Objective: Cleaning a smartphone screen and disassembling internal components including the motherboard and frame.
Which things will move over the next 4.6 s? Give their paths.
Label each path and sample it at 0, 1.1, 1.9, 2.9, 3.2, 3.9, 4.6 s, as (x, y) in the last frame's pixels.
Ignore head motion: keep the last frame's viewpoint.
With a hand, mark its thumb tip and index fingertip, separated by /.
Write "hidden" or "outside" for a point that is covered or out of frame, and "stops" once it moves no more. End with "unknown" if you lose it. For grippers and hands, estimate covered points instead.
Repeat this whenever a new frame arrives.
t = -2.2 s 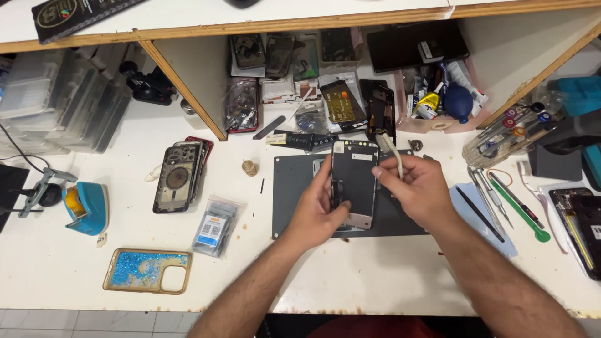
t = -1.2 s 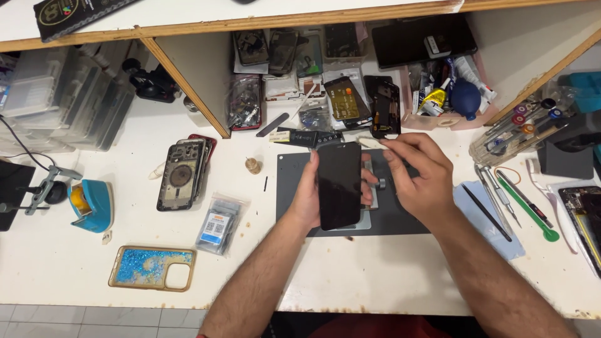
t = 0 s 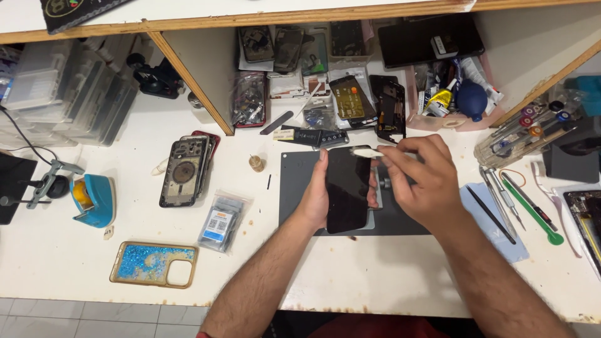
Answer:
white cleaning toothbrush: (394, 157) (390, 162) (387, 166) (392, 164) (393, 163) (394, 163) (385, 166)
right hand: (388, 154)/(380, 149) (382, 162)/(376, 160) (385, 168)/(373, 163) (385, 165)/(376, 160) (386, 163)/(377, 157) (387, 163)/(378, 159) (376, 167)/(368, 162)

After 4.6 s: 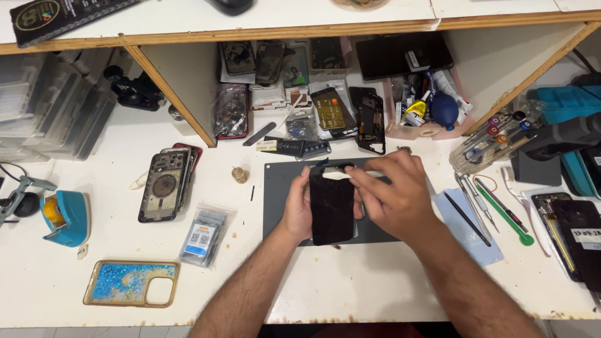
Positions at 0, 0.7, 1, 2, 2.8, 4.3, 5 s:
white cleaning toothbrush: (364, 175) (367, 174) (371, 174) (375, 171) (369, 174) (368, 177) (378, 175)
right hand: (357, 176)/(349, 172) (358, 178)/(351, 174) (362, 177)/(354, 173) (366, 172)/(359, 167) (359, 177)/(354, 174) (357, 180)/(352, 175) (367, 175)/(362, 173)

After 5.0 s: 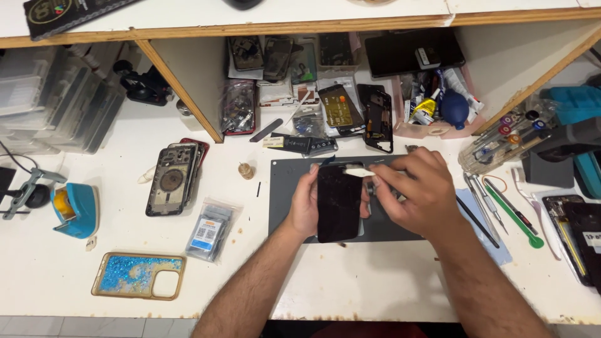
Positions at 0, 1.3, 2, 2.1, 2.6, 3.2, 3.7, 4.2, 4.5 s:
white cleaning toothbrush: (387, 174) (382, 174) (380, 174) (390, 172) (432, 168) (387, 169) (376, 173) stops
right hand: (376, 173)/(370, 171) (370, 174)/(364, 171) (368, 175)/(362, 174) (378, 172)/(375, 170) (430, 156)/(412, 159) (379, 168)/(375, 163) (368, 174)/(363, 170) (377, 169)/(368, 168) (375, 171)/(367, 171)

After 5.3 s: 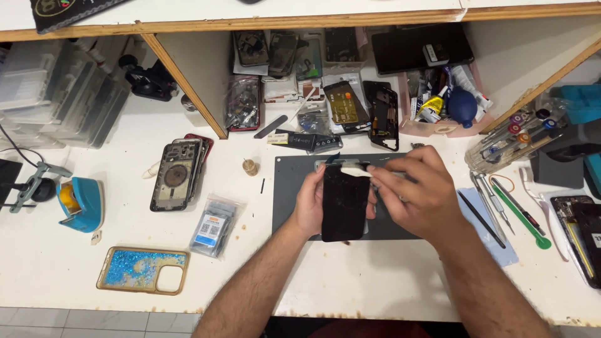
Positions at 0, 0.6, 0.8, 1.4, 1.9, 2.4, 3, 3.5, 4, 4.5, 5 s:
black smartphone screen assembly: (345, 201) (346, 201) (345, 201) (345, 201) (341, 199) (343, 200) (348, 207) (348, 207) (353, 213) (354, 217) (348, 203)
white cleaning toothbrush: (382, 173) (386, 174) (390, 175) (389, 175) (413, 170) (405, 177) (406, 188) (408, 172) (398, 174) (394, 176) (388, 168)
left hand: (327, 167)/(367, 176) (328, 166)/(368, 175) (327, 165)/(368, 176) (327, 168)/(368, 175) (318, 170)/(374, 172) (319, 173)/(367, 170) (317, 176)/(346, 173) (324, 177)/(368, 175) (328, 183)/(357, 182) (330, 186)/(352, 187) (327, 173)/(364, 175)
right hand: (378, 174)/(372, 170) (379, 175)/(372, 172) (382, 175)/(376, 173) (382, 175)/(377, 173) (407, 158)/(393, 155) (395, 166)/(378, 162) (363, 180)/(365, 175) (395, 167)/(381, 157) (379, 180)/(373, 170) (385, 186)/(369, 178) (378, 165)/(369, 151)

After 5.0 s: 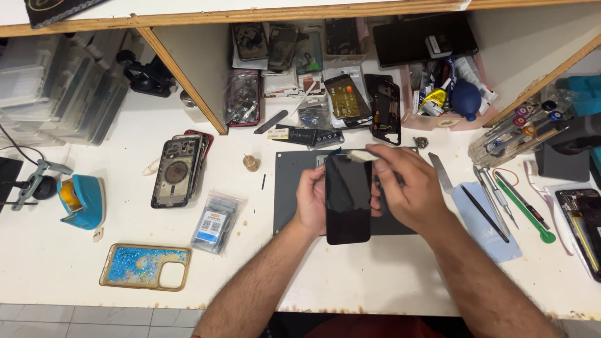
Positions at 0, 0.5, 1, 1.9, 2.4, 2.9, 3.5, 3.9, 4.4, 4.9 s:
white cleaning toothbrush: (390, 163) (379, 172) (384, 169) (383, 170) (394, 166) (383, 171) (385, 171) (392, 167) (386, 171) (393, 165)
left hand: (327, 169)/(365, 170) (317, 169)/(336, 170) (317, 167)/(334, 170) (322, 172)/(349, 168) (326, 175)/(367, 179) (320, 173)/(348, 169) (328, 178)/(368, 175) stops
right hand: (379, 160)/(370, 146) (366, 168)/(359, 162) (371, 167)/(365, 161) (369, 170)/(363, 163) (382, 164)/(376, 159) (369, 172)/(363, 167) (372, 173)/(367, 169) (379, 168)/(375, 164) (372, 172)/(366, 168) (381, 165)/(376, 161)

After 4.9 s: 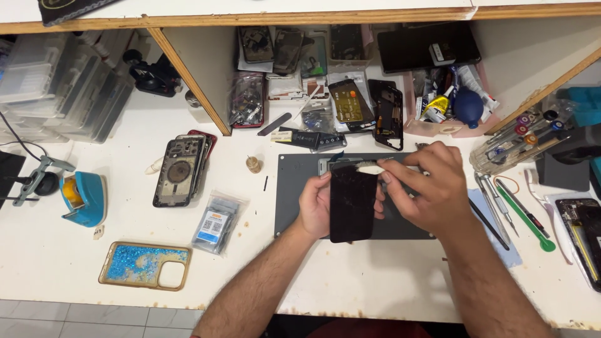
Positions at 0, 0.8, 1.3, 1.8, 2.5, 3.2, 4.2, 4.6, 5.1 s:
black smartphone screen assembly: (353, 202) (353, 200) (352, 196) (361, 189) stops
white cleaning toothbrush: (398, 169) (393, 175) (397, 191) (412, 163) (391, 166) (402, 160) (394, 162) (402, 158) (396, 160)
left hand: (332, 177)/(372, 176) (333, 180)/(368, 174) (364, 177)/(349, 158) (346, 178)/(346, 162) (349, 179)/(347, 158) stops
right hand: (386, 169)/(381, 164) (379, 173)/(374, 169) (364, 204)/(370, 191) (390, 164)/(397, 148) (384, 165)/(375, 158) (398, 160)/(385, 152) (389, 164)/(376, 157) (398, 160)/(385, 153) (391, 163)/(379, 158)

